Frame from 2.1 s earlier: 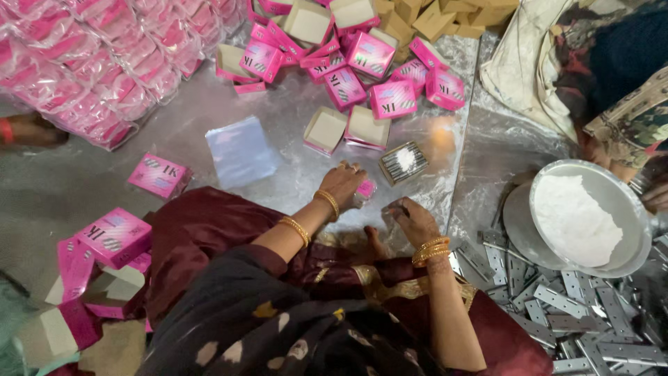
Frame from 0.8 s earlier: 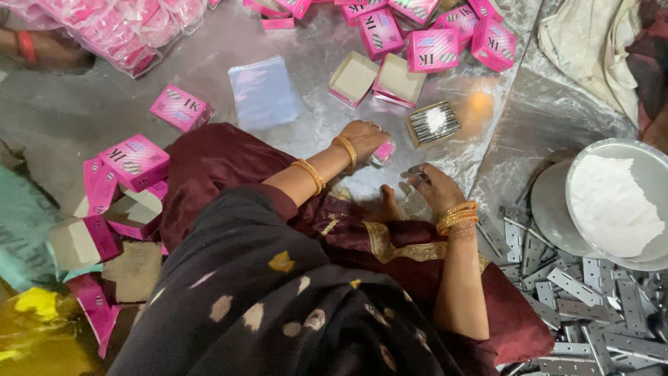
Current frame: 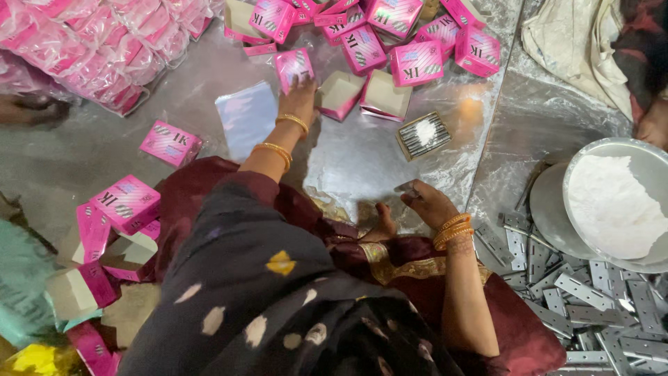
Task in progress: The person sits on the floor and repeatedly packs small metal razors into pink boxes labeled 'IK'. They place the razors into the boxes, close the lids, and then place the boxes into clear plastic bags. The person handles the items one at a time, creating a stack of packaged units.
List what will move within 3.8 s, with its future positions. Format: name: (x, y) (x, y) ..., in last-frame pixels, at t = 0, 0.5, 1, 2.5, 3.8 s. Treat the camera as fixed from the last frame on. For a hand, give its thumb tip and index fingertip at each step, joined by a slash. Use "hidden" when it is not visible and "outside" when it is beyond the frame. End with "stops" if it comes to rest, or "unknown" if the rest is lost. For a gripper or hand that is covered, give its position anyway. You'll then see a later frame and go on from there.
cardboard tray of powdered metal pieces: (424, 135) (424, 135) (424, 135) (347, 170) hidden
pink IK box lid: (339, 94) (350, 91) (420, 114) (364, 174) (355, 172)
left hand: (317, 110)/(314, 75) (323, 126)/(325, 113) (402, 153)/(410, 155) (339, 157)/(336, 146) (338, 138)/(333, 134)
right hand: (402, 198)/(399, 190) (402, 194)/(401, 186) (442, 168)/(445, 151) (368, 202)/(399, 156) (338, 181)/(346, 144)

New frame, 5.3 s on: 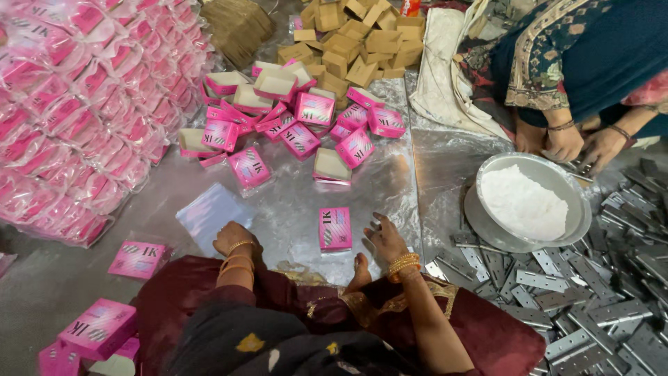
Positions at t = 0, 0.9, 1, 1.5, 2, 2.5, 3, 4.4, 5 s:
clear plastic bag: hidden (219, 209) (245, 204) (356, 226) (356, 233) (360, 257) (358, 255) (335, 260) (329, 238)
left hand: (250, 238)/(236, 233) (235, 201)/(230, 204) (264, 190)/(261, 192) (367, 221)/(358, 205) (363, 202)/(344, 206) (369, 219)/(355, 222) (371, 224)/(342, 223) (315, 222)/(320, 222) (323, 231)/(323, 223)
right hand: (371, 234)/(373, 216) (365, 237)/(369, 212) (365, 231)/(370, 205) (377, 220)/(371, 212) (371, 217)/(370, 214) (372, 216)/(366, 208) (372, 219)/(369, 212) (372, 223)/(366, 227) (366, 238)/(363, 233)

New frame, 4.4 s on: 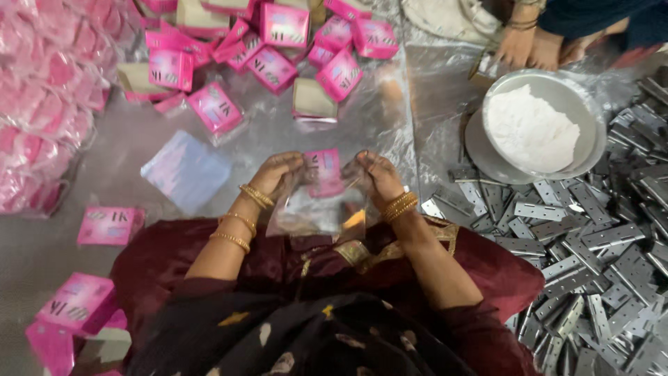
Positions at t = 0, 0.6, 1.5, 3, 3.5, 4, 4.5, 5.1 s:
pink IK box lid: (324, 172) (324, 172) (326, 167) (335, 165) (335, 166) (333, 163) (334, 162) (323, 146)
clear plastic bag: (322, 201) (315, 174) (328, 176) (338, 161) (337, 159) (337, 156) (335, 159) (324, 148)
left hand: (296, 161)/(302, 160) (308, 167)/(308, 158) (311, 150)/(314, 146) (311, 161)/(312, 157) (310, 169)/(313, 159) (311, 171)/(310, 170) (309, 159)/(309, 166) (311, 141)/(295, 122)
right hand: (360, 158)/(353, 163) (355, 171)/(352, 166) (354, 161)/(354, 165) (363, 173)/(359, 176) (361, 177)/(362, 179) (357, 176)/(356, 171) (367, 168)/(358, 170) (358, 149)/(351, 146)

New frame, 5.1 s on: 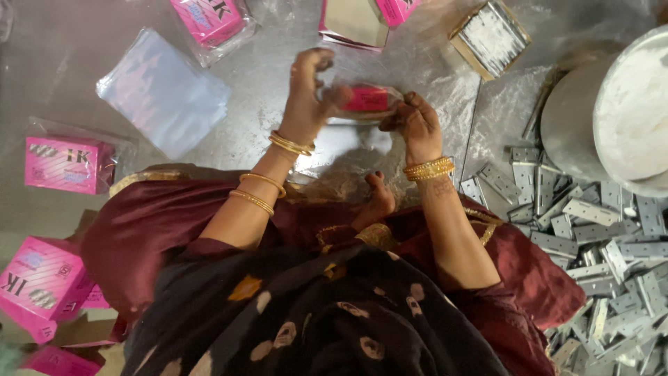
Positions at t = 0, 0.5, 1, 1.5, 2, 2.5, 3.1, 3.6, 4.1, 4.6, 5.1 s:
pink IK box lid: (366, 100) (368, 115) outside (224, 8) stops
clear plastic bag: (366, 101) (369, 119) (250, 3) (230, 19) stops
cardboard tray of powdered metal pieces: (490, 39) (490, 39) (490, 39) (490, 39) (467, 50) (392, 103) (392, 103) (396, 106) (345, 138) (325, 132) hidden
pink IK box lid: (354, 22) (354, 22) (354, 22) (354, 22) (354, 22) (357, 9) (383, 17) (529, 104) (492, 107) (359, 138) (324, 131)
left hand: (357, 95)/(335, 57) (357, 129)/(352, 108) (260, 27)/outside (374, 45)/(373, 20) (481, 89)/(504, 48) (377, 58)/(377, 35) (381, 48)/(372, 46) (405, 158)/(436, 104) (352, 167)/(355, 115) (306, 114)/(298, 100) (310, 97)/(306, 91)
right hand: (405, 105)/(397, 99) (395, 114)/(391, 109) (489, 160)/(482, 154) (531, 109)/(522, 104) (550, 115)/(536, 110) (526, 111)/(512, 105) (482, 115)/(480, 99) (527, 109)/(535, 98) (480, 111)/(507, 97) (345, 161)/(390, 121) (316, 158)/(343, 104)

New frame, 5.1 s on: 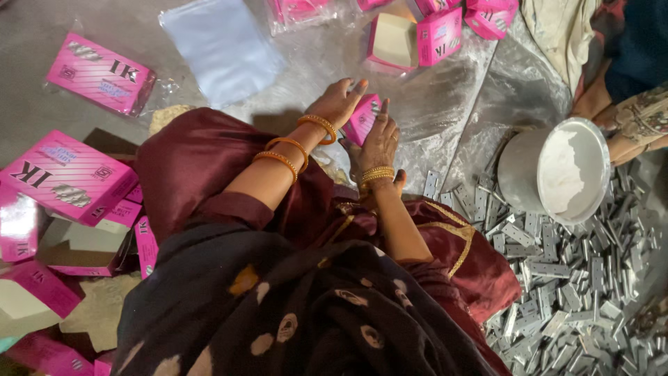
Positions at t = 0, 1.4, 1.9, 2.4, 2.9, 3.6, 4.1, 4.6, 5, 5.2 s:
pink IK box lid: (362, 119) (372, 120) (378, 134) (414, 123) (406, 133) (386, 129) stops
left hand: (366, 84)/(350, 81) (356, 74)/(346, 86) (350, 83)/(339, 89) (384, 81)/(374, 98) (396, 125)/(381, 111) (253, 67)/(251, 54) (259, 78)/(253, 55) (269, 71)/(265, 68) (268, 51)/(256, 47) (295, 45)/(284, 40)
right hand: (344, 142)/(393, 99) (348, 106)/(357, 87) (349, 111)/(358, 91) (375, 125)/(416, 107) (368, 149)/(399, 115) (436, 159)/(434, 151) (425, 157)/(424, 146) (425, 155)/(423, 146) (424, 156)/(421, 147) (431, 159)/(427, 141)

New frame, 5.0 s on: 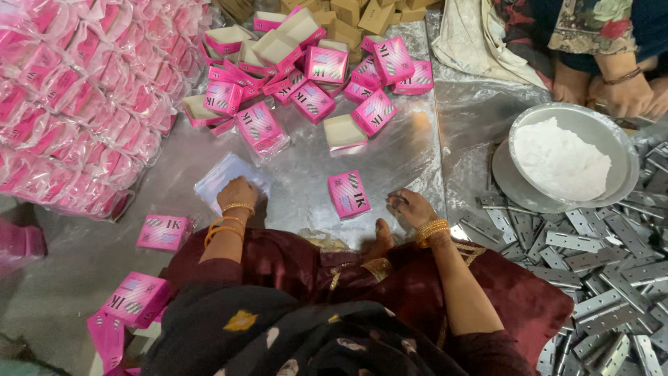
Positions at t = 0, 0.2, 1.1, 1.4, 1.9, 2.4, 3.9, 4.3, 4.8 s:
clear plastic bag: (231, 183) (227, 180) (373, 202) (372, 210) (369, 212) (370, 212) (337, 220) (328, 217) (336, 218)
left hand: (251, 185)/(245, 186) (255, 174)/(250, 174) (379, 172)/(362, 182) (380, 171)/(358, 184) (378, 175)/(367, 182) (368, 174)/(362, 173) (328, 185)/(332, 187) (326, 181)/(328, 183) (334, 189)/(333, 186)
right hand: (397, 202)/(393, 197) (399, 202)/(388, 190) (389, 180)/(385, 170) (390, 180)/(389, 160) (386, 181)/(385, 178) (396, 175)/(396, 168) (370, 196)/(366, 199) (364, 200)/(361, 201) (371, 200)/(369, 201)

